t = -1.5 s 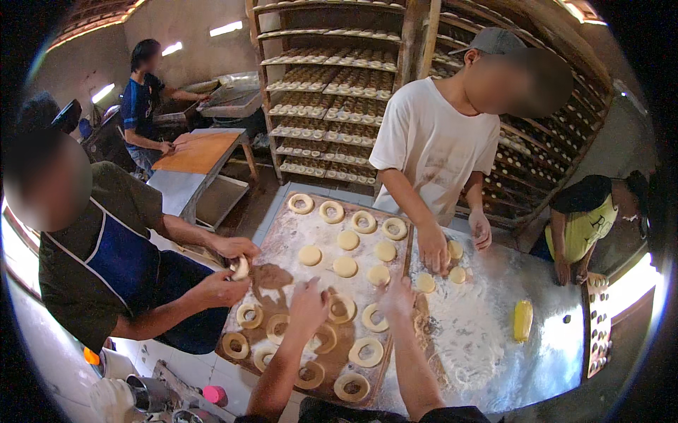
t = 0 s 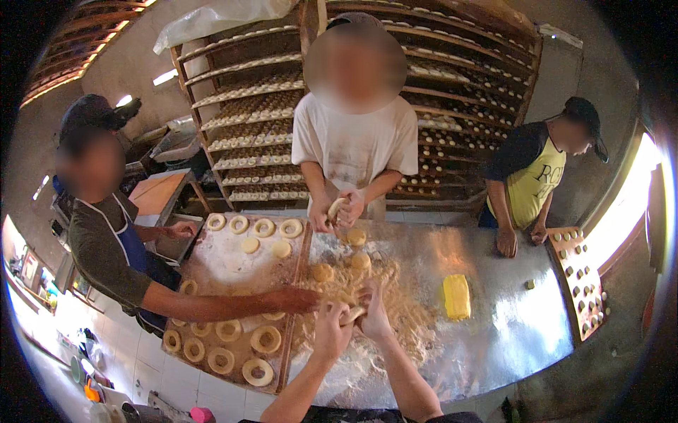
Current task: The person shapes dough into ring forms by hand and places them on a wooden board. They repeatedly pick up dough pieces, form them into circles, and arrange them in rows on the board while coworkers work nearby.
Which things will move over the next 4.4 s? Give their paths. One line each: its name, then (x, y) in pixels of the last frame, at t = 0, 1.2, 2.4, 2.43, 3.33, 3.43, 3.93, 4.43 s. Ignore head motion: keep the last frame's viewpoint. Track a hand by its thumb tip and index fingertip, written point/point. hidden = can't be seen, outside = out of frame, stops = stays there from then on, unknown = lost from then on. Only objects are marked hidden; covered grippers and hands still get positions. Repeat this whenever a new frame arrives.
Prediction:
dough piece shaped into a ring: (353, 314) (286, 300) (281, 276) stops
dough piece shaped into a ring: (322, 273) (322, 273) (322, 273) (322, 273) (369, 314) (364, 316) (354, 323) (291, 306)
left hand: (349, 317)/(345, 308) (281, 289)/(283, 288) (284, 285)/(279, 258) (284, 285)/(278, 259) (368, 326)/(360, 313) (366, 321)/(362, 306) (344, 316)/(344, 313) (292, 296)/(292, 295)
right hand: (354, 312)/(365, 289) (316, 281)/(302, 278) (297, 281)/(313, 259) (299, 281)/(314, 259) (373, 315)/(380, 291) (379, 307)/(387, 280) (358, 305)/(343, 300) (324, 293)/(295, 283)

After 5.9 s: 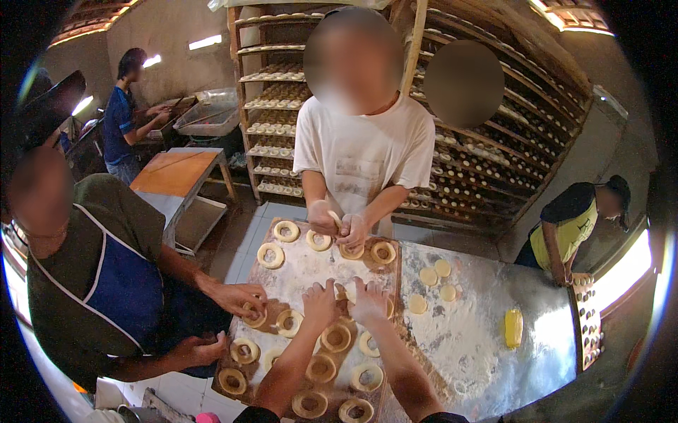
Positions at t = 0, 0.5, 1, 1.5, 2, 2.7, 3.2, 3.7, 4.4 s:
dough piece shaped into a ring: (347, 293) (368, 312) (346, 307) stops
dough piece shaped into a ring: (417, 305) (417, 305) (415, 300) (469, 353) (469, 364) (422, 351) (404, 308) (390, 263) (381, 278)
left hand: (336, 306)/(329, 281) (361, 320)/(369, 309) (362, 331)/(366, 318) (453, 358)/(444, 353) (442, 361)/(443, 346) (399, 334)/(395, 331) (393, 291)/(390, 288) (386, 248)/(380, 246) (365, 294)/(359, 276)
right hand: (352, 303)/(360, 279) (381, 326)/(380, 314) (402, 305)/(410, 291) (447, 355)/(453, 336) (468, 344)/(453, 338) (438, 324)/(406, 318) (410, 289)/(393, 282) (402, 256)/(398, 256) (431, 279)/(440, 276)

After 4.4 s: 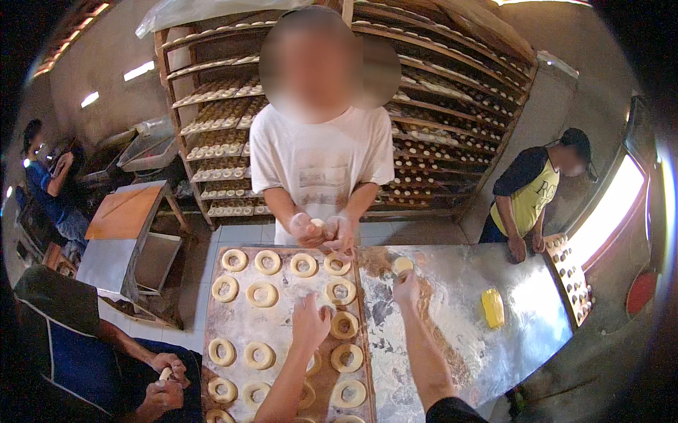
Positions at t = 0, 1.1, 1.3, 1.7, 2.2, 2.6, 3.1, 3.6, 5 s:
dough piece shaped into a ring: (403, 266) (464, 332) (475, 342) (464, 358) (391, 361) (305, 337) (266, 322) stops
left hand: (327, 310)/(316, 294) (446, 332)/(448, 314) (459, 343)/(456, 323) (440, 342)/(437, 337) (368, 352)/(365, 340) (296, 334)/(298, 332) (251, 293)/(234, 283) (244, 323)/(223, 306) outside
right hand: (395, 278)/(404, 273) (456, 339)/(447, 314) (477, 325)/(460, 315) (484, 335)/(456, 335) (411, 331)/(375, 330) (314, 323)/(296, 316) (276, 292)/(299, 267) (291, 312)/(304, 285) (447, 391)/(443, 387)

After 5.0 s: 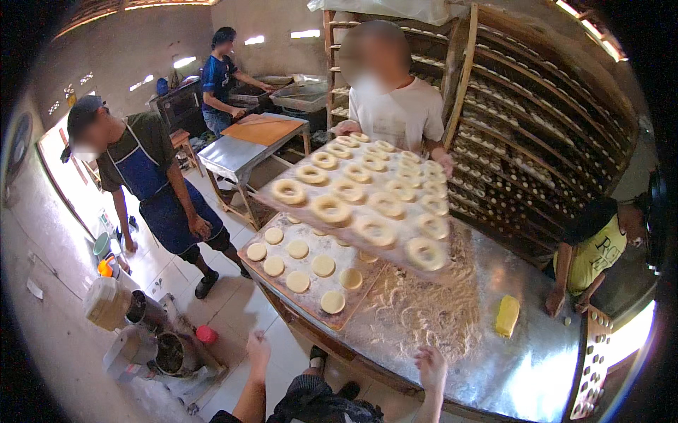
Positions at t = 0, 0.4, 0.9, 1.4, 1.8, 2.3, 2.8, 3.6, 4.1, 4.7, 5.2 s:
dough piece shaped into a ring: (299, 281) (298, 286) (394, 322) (393, 312) stops
round dough piece: (333, 302) (334, 305) (428, 330) stops
dough piece shaped into a ring: (323, 265) (323, 265) (323, 265) (326, 270) (417, 299) stops
dough piece shaped into a ring: (351, 279) (351, 279) (351, 279) (345, 286) (456, 317) (457, 312) (442, 316) (353, 284) (343, 294) (336, 297) (332, 299)
left hand: (262, 336)/(260, 332) (301, 282)/(294, 273) (389, 318)/(399, 309) (321, 276)/(326, 269) (414, 292)/(421, 286) (451, 318)/(450, 313) (432, 317)/(437, 298) (359, 294)/(360, 291) (343, 285)/(344, 285) (329, 304)/(333, 279) (380, 309)/(373, 301)
right hand: (423, 352)/(422, 349) (330, 307)/(343, 297) (428, 325)/(437, 316) (340, 292)/(351, 287) (451, 320)/(463, 312) (448, 322)/(459, 314) (462, 309)/(447, 302) (363, 291)/(364, 279) (371, 291)/(363, 277) (343, 305)/(366, 289) (387, 318)/(399, 313)

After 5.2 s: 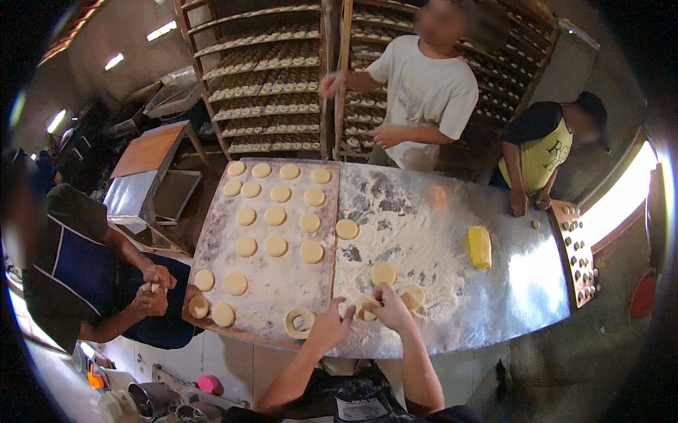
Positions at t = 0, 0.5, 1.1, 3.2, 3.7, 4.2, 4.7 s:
dough piece shaped into a ring: (366, 308) (391, 307) (369, 310) (306, 287) stops
round dough piece: (275, 245) (275, 245) (275, 245) (279, 250) (400, 251) stops
dough piece shaped into a ring: (310, 252) (310, 252) (310, 252) (323, 261) (433, 275) (405, 277) (347, 282)
left hand: (353, 308)/(341, 300) (381, 309)/(380, 293) (371, 308)/(359, 295) (281, 250)/(280, 243) (399, 248)/(397, 240) (407, 281)/(403, 271) (345, 283)/(340, 266)
right hand: (364, 309)/(373, 298) (387, 313)/(381, 287) (381, 313)/(364, 288) (321, 267)/(326, 251) (431, 274)/(440, 266) (409, 273)/(415, 255) (354, 271)/(346, 256)

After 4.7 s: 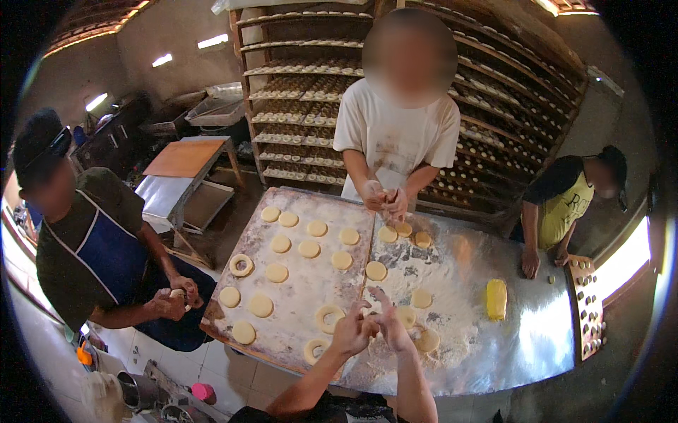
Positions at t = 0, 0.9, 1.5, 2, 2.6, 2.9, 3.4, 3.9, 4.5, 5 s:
dough piece shaped into a ring: (405, 316) (405, 316) (405, 316) (404, 317) (414, 331) (407, 332) (341, 346) (302, 345) (282, 343) (287, 344)
dough piece shaped into a ring: (372, 320) (355, 296) (340, 283) stops
left hand: (369, 321)/(367, 305) (349, 284)/(345, 281) (332, 279)/(332, 261) (344, 292)/(342, 269) (411, 334)/(406, 324) (392, 337)/(395, 318) (341, 342)/(338, 334) (292, 330)/(295, 329) (280, 321)/(266, 308) (294, 336)/(287, 320)
right hand: (380, 311)/(373, 296) (379, 293)/(355, 275) (347, 289)/(370, 267) (403, 311)/(417, 306) (411, 328)/(426, 305) (416, 333)/(408, 317) (377, 328)/(351, 316) (314, 327)/(300, 318) (295, 322)/(316, 303) (364, 340)/(376, 327)

